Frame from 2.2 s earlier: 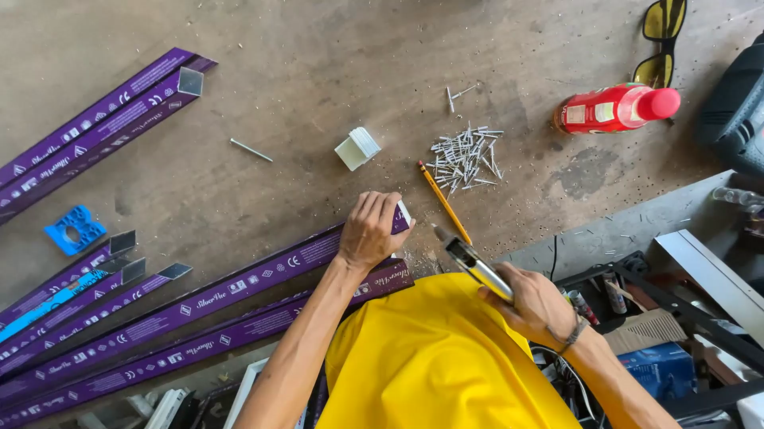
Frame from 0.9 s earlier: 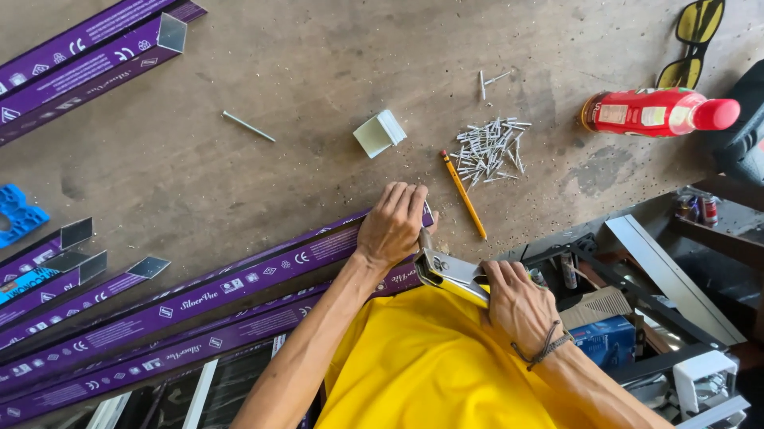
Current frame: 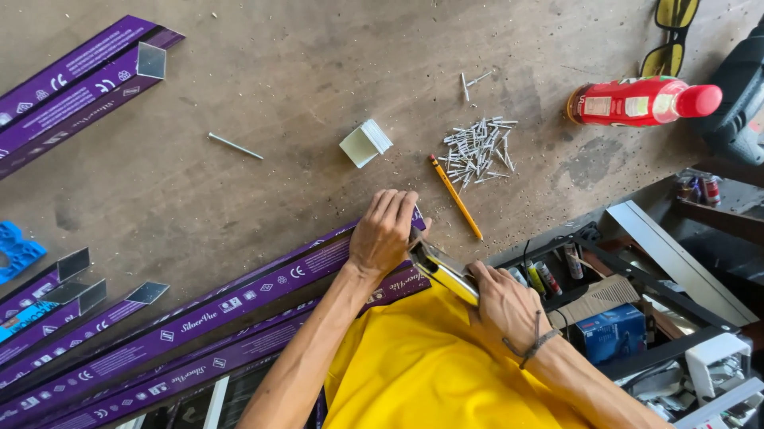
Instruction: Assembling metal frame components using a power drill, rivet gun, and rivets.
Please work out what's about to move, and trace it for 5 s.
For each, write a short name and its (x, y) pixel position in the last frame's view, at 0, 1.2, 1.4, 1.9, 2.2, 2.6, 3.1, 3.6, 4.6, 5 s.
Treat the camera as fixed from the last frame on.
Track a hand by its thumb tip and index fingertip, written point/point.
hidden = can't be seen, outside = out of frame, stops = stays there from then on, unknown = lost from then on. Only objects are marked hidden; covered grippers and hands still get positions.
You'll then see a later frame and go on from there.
purple metal tube with riveted bracket: (209, 319) (253, 296) (300, 275) (310, 269) (196, 310) (183, 317) (183, 318) (183, 314) (189, 314) (191, 317)
left hand: (432, 222)/(415, 196) (427, 201)/(432, 204) (421, 218)/(428, 222) (409, 216)/(429, 223) (411, 217)/(430, 222) (412, 220)/(430, 221) (405, 217)/(429, 224) (403, 213)/(428, 221) (411, 215)/(427, 217) (415, 216)/(431, 219)
right hand: (465, 309)/(473, 278) (460, 308)/(467, 272) (458, 308)/(468, 274) (459, 308)/(470, 279) (459, 302)/(472, 276) (455, 298)/(468, 278) (495, 326)/(478, 264) (493, 317)/(470, 268) (464, 296)/(471, 270) (489, 302)/(481, 272)

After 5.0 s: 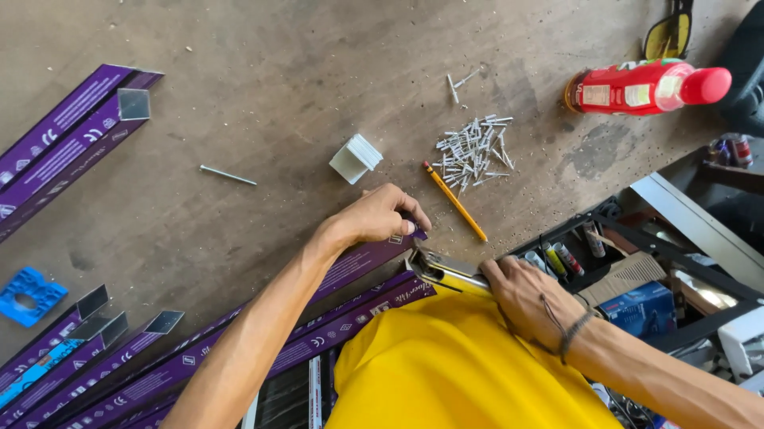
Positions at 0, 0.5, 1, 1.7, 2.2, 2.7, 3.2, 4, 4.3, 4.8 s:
hand rivet gun with green and black grips: (466, 278) (468, 278) (459, 272) (478, 268) (568, 310) (566, 232) (563, 149) (555, 152) stops
purple metal tube with riveted bracket: (199, 352) (206, 349) (208, 348) (214, 347) (232, 344) (245, 338) (196, 370) outside (146, 421) (173, 393)
left hand: (413, 227)/(430, 228) (413, 229)/(431, 230) (414, 227)/(431, 227) (422, 230)/(438, 233) (442, 254)/(420, 204) (406, 230)/(417, 229) (408, 225)/(405, 207) (404, 332)/(426, 284) (406, 334)/(433, 295) (415, 286)/(403, 232)
right hand: (499, 305)/(488, 275) (485, 310)/(481, 272) (480, 297)/(480, 275) (503, 281)/(496, 258) (568, 337)/(576, 307) unknown

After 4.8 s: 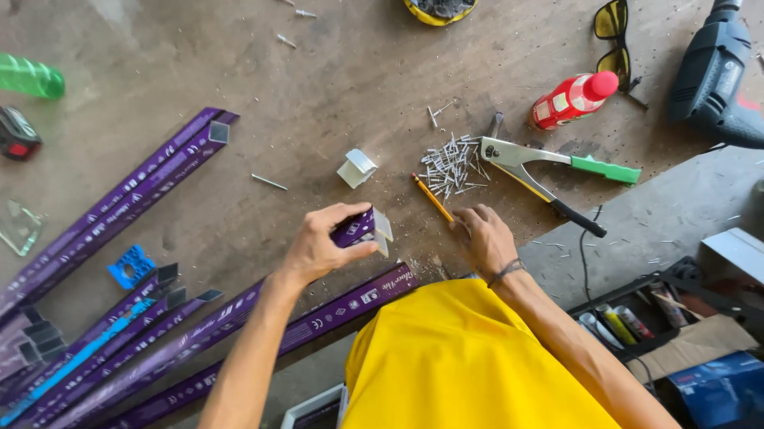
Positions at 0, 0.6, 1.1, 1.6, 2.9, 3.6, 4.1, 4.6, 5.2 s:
purple metal tube with riveted bracket: (197, 337) (240, 314) stops
purple metal tube with drilled end: (298, 332) (298, 332) (298, 332) (298, 332) (219, 371) (233, 361) (333, 315) (336, 312) (339, 311)
yellow pencil: (437, 204) (486, 188) (477, 184) (487, 201) (415, 256) (440, 263) (441, 271) stops
small aluminium angle bracket: (359, 164) (359, 164) (359, 164) (348, 175) (411, 270) (423, 270) stops
left hand: (377, 251)/(371, 208) (391, 281)/(382, 263) (387, 208)/(378, 196) (378, 191)/(339, 156) (396, 292)/(417, 263) (409, 285)/(424, 264) stops
right hand: (449, 228)/(451, 215) (486, 218)/(483, 205) (483, 204)/(481, 194) (463, 219)/(463, 207) (416, 272)/(407, 253) (425, 273)/(423, 258) stops

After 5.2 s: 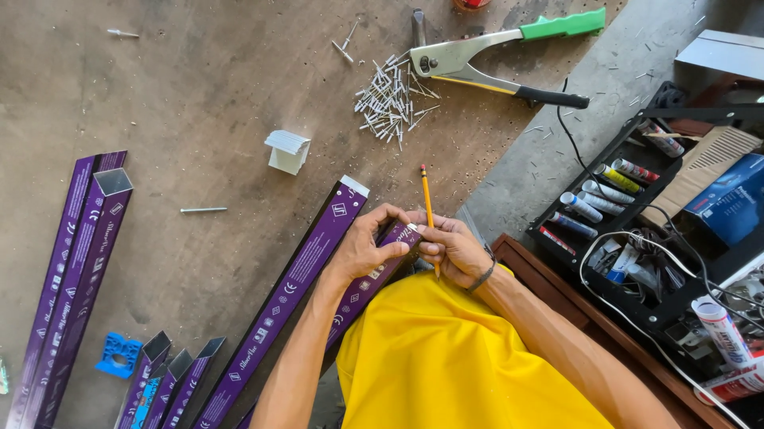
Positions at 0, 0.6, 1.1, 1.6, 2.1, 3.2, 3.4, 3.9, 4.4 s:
purple metal tube with drilled end: (340, 321) (340, 321) (340, 321) (340, 320) (347, 314) (344, 318) (337, 325) outside outside
yellow pencil: (430, 220) (432, 222) (432, 222) (436, 222) (440, 221) (451, 222) (497, 216) (438, 256) (424, 268)
left hand: (409, 250)/(409, 223) (409, 250)/(408, 222) (410, 251)/(409, 222) (409, 251)/(406, 218) (411, 248)/(398, 209) (411, 251)/(410, 224) stops
right hand: (417, 229)/(406, 215) (418, 229)/(408, 217) (418, 230)/(408, 218) (422, 232)/(411, 218) (424, 229)/(417, 217) (436, 228)/(431, 229) (465, 222)/(444, 227) (408, 253)/(400, 244) (402, 264)/(390, 256)

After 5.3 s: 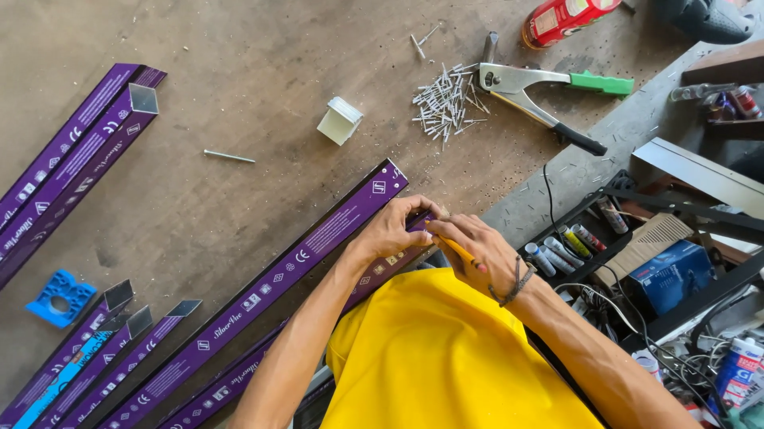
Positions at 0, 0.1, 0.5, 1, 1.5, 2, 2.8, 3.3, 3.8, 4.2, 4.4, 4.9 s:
purple metal tube with drilled end: (239, 378) (237, 380) (237, 380) (238, 377) (237, 379) (238, 378) (238, 377) (240, 383) (235, 405) (227, 405) (246, 361) (246, 361)
yellow pencil: (458, 249) (460, 249) (459, 247) (485, 256) (472, 267) (476, 259) (464, 241) (452, 198) (431, 217) (458, 183) (479, 143) (462, 101)
small aluminium angle bracket: hidden hidden hidden (448, 223) (449, 224) (448, 223) hidden hidden (444, 234) (453, 200) (453, 182) (458, 188)
left hand: (432, 240)/(444, 215) (433, 241)/(445, 216) (432, 241)/(444, 216) (431, 242)/(444, 216) (431, 240)/(443, 215) (431, 240)/(443, 214) (431, 241)/(443, 214) (429, 242)/(437, 204) (417, 253)/(418, 203) (401, 264)/(407, 221) (401, 238)/(403, 223) (464, 206)/(445, 175)
right hand: (440, 241)/(426, 233) (442, 242)/(427, 234) (443, 241)/(426, 232) (457, 251)/(446, 239) (450, 255)/(437, 244) (456, 251)/(443, 241) (442, 237)/(429, 226) (462, 220)/(451, 207) (434, 247)/(415, 208) (466, 210)/(453, 183) (482, 174)/(475, 139) (629, 40)/outside

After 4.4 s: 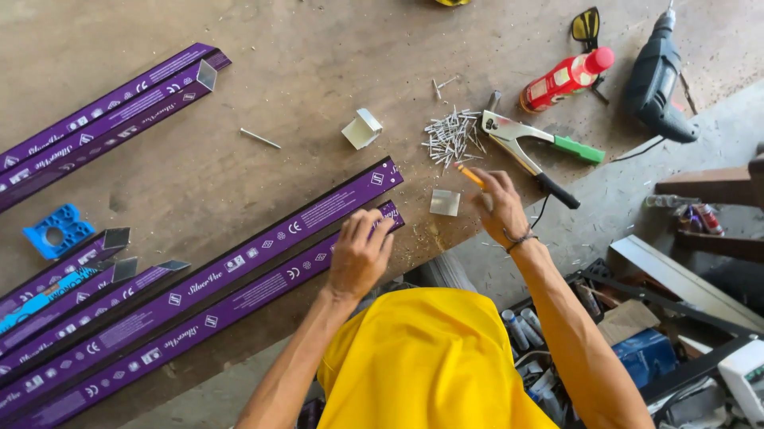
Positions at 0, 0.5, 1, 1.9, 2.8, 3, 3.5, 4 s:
yellow pencil: (473, 176) (464, 139) stops
small aluminium angle bracket: (445, 203) (449, 209) (461, 234) stops
dark teal power drill: (654, 81) (654, 81) (702, 64) (546, 265) (524, 261) (522, 261) (496, 247) (495, 241)
left hand: (392, 236)/(396, 220) (451, 226)/(440, 195) (463, 246)/(456, 252) (474, 237)/(476, 238) (473, 234)/(475, 236) stops
right hand: (471, 200)/(470, 168) (600, 116)/(642, 78) (641, 103)/(699, 52) (576, 312)/(561, 248) (563, 315)/(549, 247) (565, 312)/(546, 248) (545, 289)/(522, 234) (547, 281)/(520, 229)

